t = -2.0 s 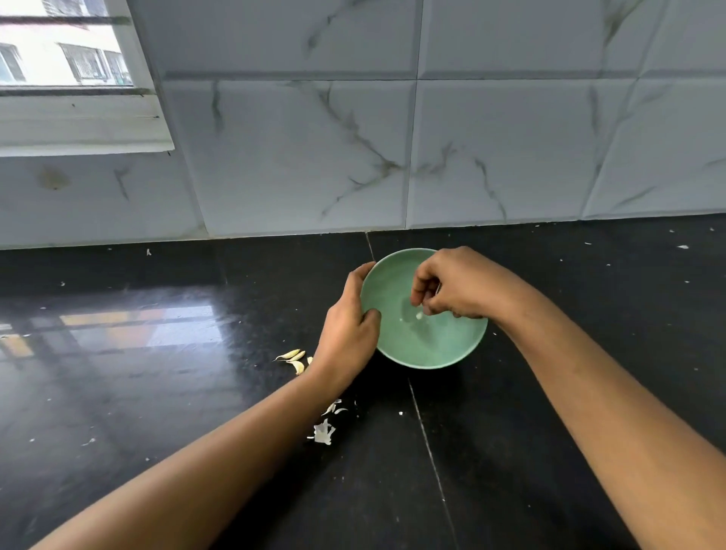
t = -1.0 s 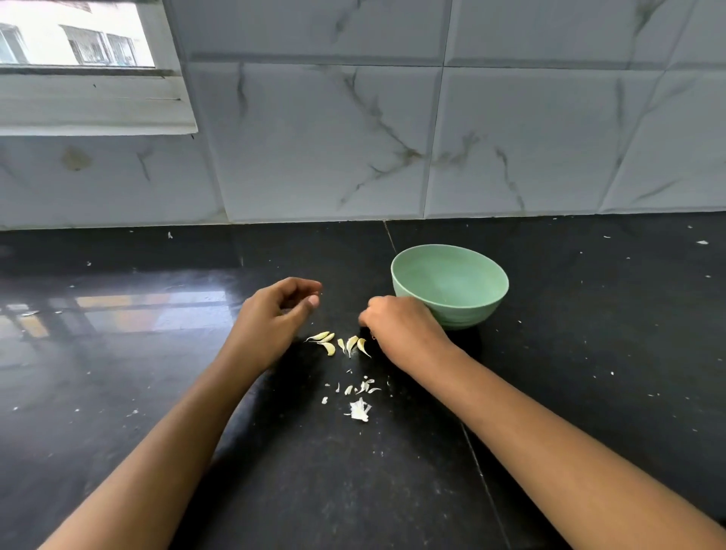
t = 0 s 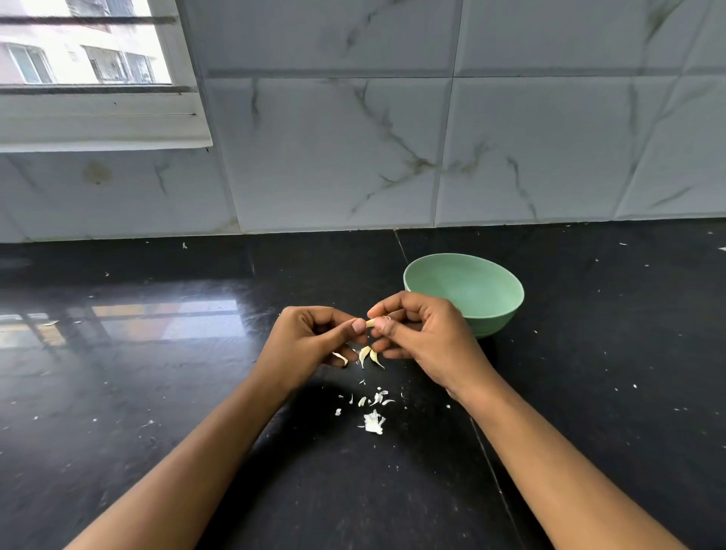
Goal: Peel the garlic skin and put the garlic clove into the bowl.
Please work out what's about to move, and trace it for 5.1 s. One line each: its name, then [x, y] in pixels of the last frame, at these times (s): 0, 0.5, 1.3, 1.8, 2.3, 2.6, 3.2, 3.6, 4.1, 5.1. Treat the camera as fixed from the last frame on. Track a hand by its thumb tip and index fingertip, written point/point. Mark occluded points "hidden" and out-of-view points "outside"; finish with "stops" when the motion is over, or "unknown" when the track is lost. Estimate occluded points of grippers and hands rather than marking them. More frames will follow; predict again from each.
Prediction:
garlic clove: [370, 324] [379, 333] [387, 351] [363, 311] [364, 314] [365, 316] [368, 314] [357, 306] [346, 312] [359, 328]
left hand: [364, 325]/[366, 332] [376, 340]/[370, 338] [372, 332]/[370, 324] [364, 321]/[363, 304] [365, 322]/[363, 303] [367, 326]/[365, 306] [373, 325]/[371, 309] [361, 316]/[361, 306] [344, 319]/[355, 310] [349, 335]/[359, 332]
right hand: [372, 320]/[369, 318] [380, 335]/[380, 329] [384, 347]/[385, 347] [367, 313]/[370, 305] [370, 311]/[369, 315] [370, 311]/[367, 317] [370, 310]/[365, 320] [372, 307]/[368, 319] [367, 371]/[376, 362] [376, 346]/[371, 344]

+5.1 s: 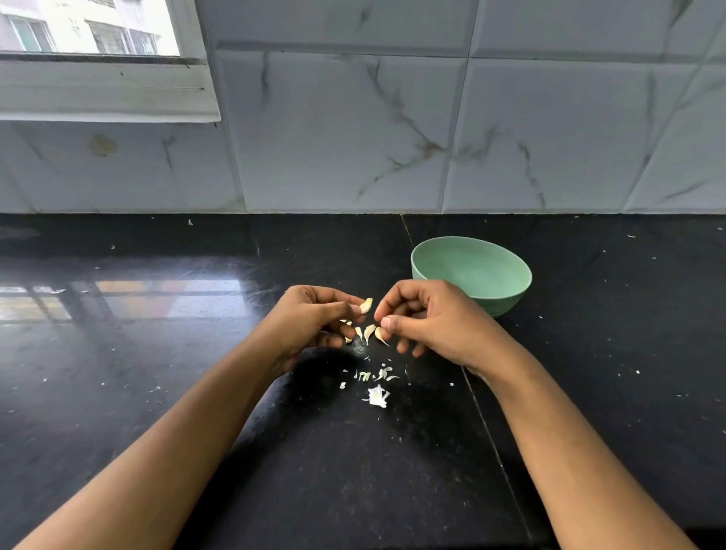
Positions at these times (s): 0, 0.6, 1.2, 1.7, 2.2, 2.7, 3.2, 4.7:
garlic clove: [365, 305] [376, 311] [384, 315] [377, 306] [380, 304] [384, 301] [384, 295] [384, 316]
left hand: [356, 311]/[366, 309] [373, 314]/[373, 306] [378, 317]/[381, 306] [369, 307]/[369, 301] [375, 308]/[374, 300] [377, 310]/[373, 302] [377, 305]/[373, 298] [376, 317]/[377, 309]
right hand: [383, 321]/[378, 319] [383, 309]/[383, 313] [386, 310]/[386, 320] [383, 297]/[385, 309] [383, 304]/[383, 307] [387, 300]/[385, 302] [377, 323]/[381, 330] [389, 309]/[390, 315]

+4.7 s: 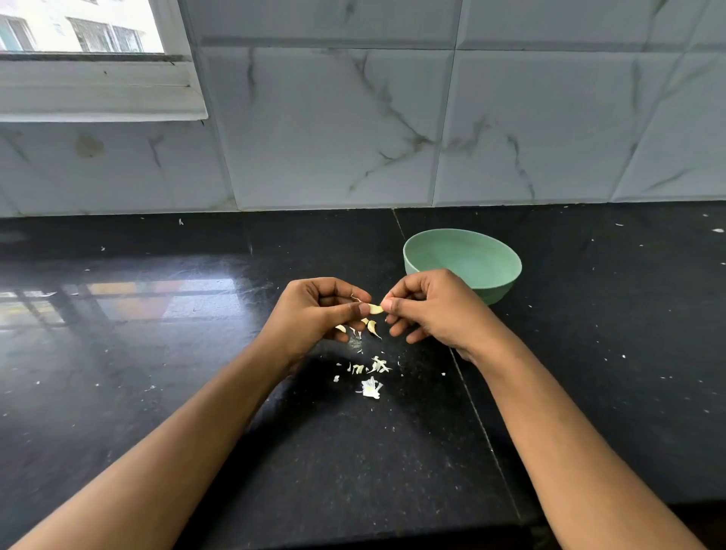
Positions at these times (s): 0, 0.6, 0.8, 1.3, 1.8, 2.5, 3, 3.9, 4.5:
garlic clove: [375, 310] [374, 300] [371, 295] [374, 295] [364, 289] [369, 293] [373, 297] [370, 292] [379, 300]
left hand: [368, 310]/[368, 302] [366, 302]/[367, 292] [361, 299]/[365, 287] [365, 302]/[368, 288] [356, 295]/[355, 283] [360, 297]/[361, 292] [367, 301]/[364, 293] [365, 297]/[363, 288] [374, 302]/[374, 296]
right hand: [380, 303]/[381, 308] [380, 291]/[381, 300] [374, 284]/[377, 296] [384, 268]/[387, 275] [391, 308]/[378, 308] [371, 294]/[377, 288] [371, 296]/[379, 293] [372, 311]/[377, 311] [379, 292]/[379, 304]

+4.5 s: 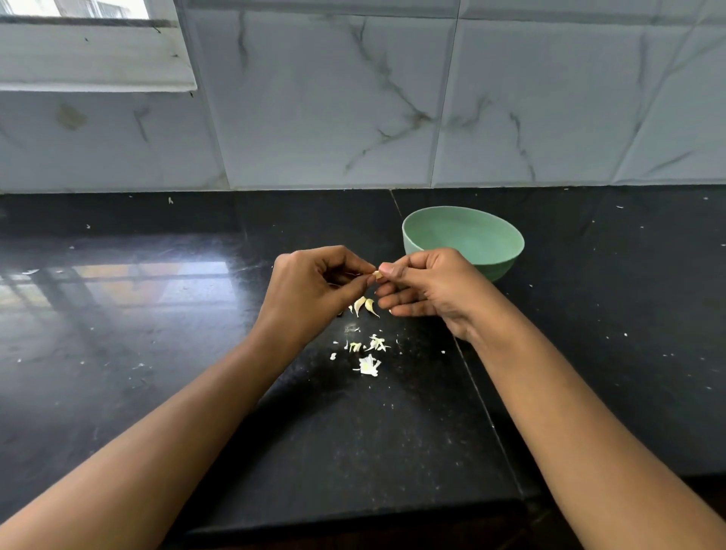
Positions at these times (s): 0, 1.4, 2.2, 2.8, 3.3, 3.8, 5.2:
garlic clove: [378, 276] [367, 267] [370, 268] [360, 263] [366, 276] [368, 277] [372, 272]
left hand: [372, 277]/[373, 271] [368, 280]/[368, 272] [370, 284]/[371, 283] [359, 273]/[370, 280] [365, 283]/[374, 295] [363, 283]/[371, 296] [362, 272]/[366, 276]
right hand: [377, 267]/[377, 280] [374, 265]/[370, 268] [374, 269]/[372, 276] [367, 298]/[384, 293] [371, 277]/[359, 260] [366, 274]/[363, 269] [387, 255]/[381, 263]

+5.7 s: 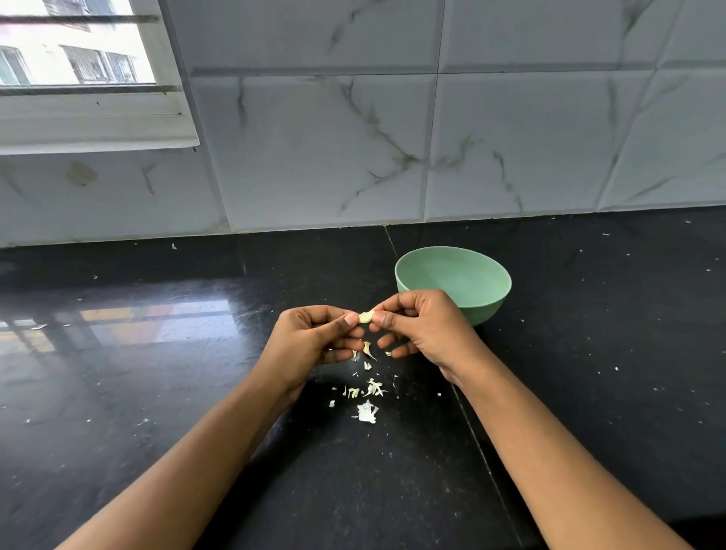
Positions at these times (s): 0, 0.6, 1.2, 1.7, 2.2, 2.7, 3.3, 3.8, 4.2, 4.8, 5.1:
garlic clove: [365, 318] [367, 317] [363, 313] [370, 318] [363, 312] [361, 305] [354, 298] [362, 305] [368, 308] stops
left hand: [356, 317]/[362, 322] [358, 316]/[363, 319] [354, 313]/[361, 317] [361, 317]/[366, 321] [356, 313]/[364, 316] [357, 312]/[368, 317] [348, 303]/[358, 307] [355, 310]/[363, 313] [358, 309]/[362, 311] [352, 309]/[356, 313] [357, 313]/[361, 318]
right hand: [370, 315]/[369, 316] [372, 316]/[369, 324] [387, 323]/[377, 325] [368, 331]/[375, 324] [366, 309]/[363, 309] [364, 297]/[364, 304] [357, 316]/[362, 326] [364, 312]/[366, 311] [365, 315]/[361, 325] [370, 338]/[389, 332] [371, 312]/[371, 309]

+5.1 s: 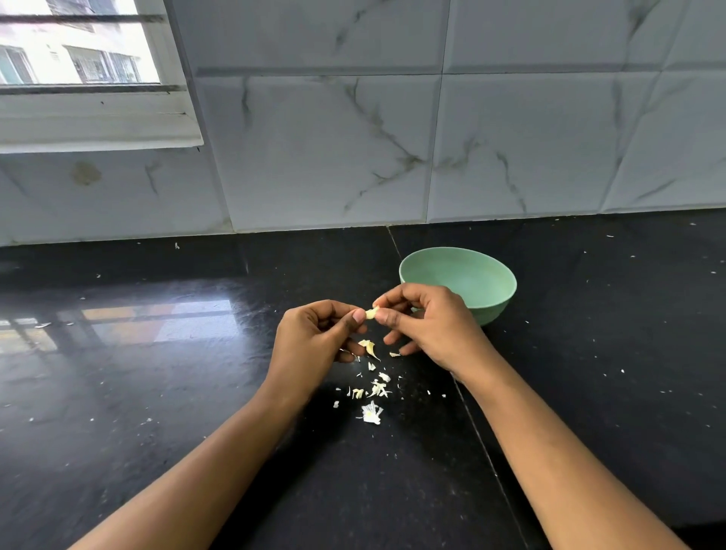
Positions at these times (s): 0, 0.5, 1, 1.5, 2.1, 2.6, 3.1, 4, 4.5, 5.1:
garlic clove: [371, 313] [372, 308] [376, 307] [384, 304] [372, 312] [370, 316] [360, 308] [367, 316] stops
left hand: [362, 313]/[366, 318] [353, 308]/[357, 319] [370, 312]/[365, 306] [359, 335]/[368, 327] [365, 319]/[369, 308] [370, 326]/[371, 325] [360, 323]/[357, 312] [358, 319]/[368, 317] [374, 323]/[368, 324] [366, 332]/[376, 321]
right hand: [376, 312]/[376, 309] [379, 303]/[378, 301] [378, 305]/[379, 298] [383, 301]/[386, 295] [373, 314]/[373, 307] [370, 321]/[372, 312] [367, 330]/[386, 332] [372, 311]/[368, 311] [368, 312]/[370, 320] [371, 312]/[370, 313]

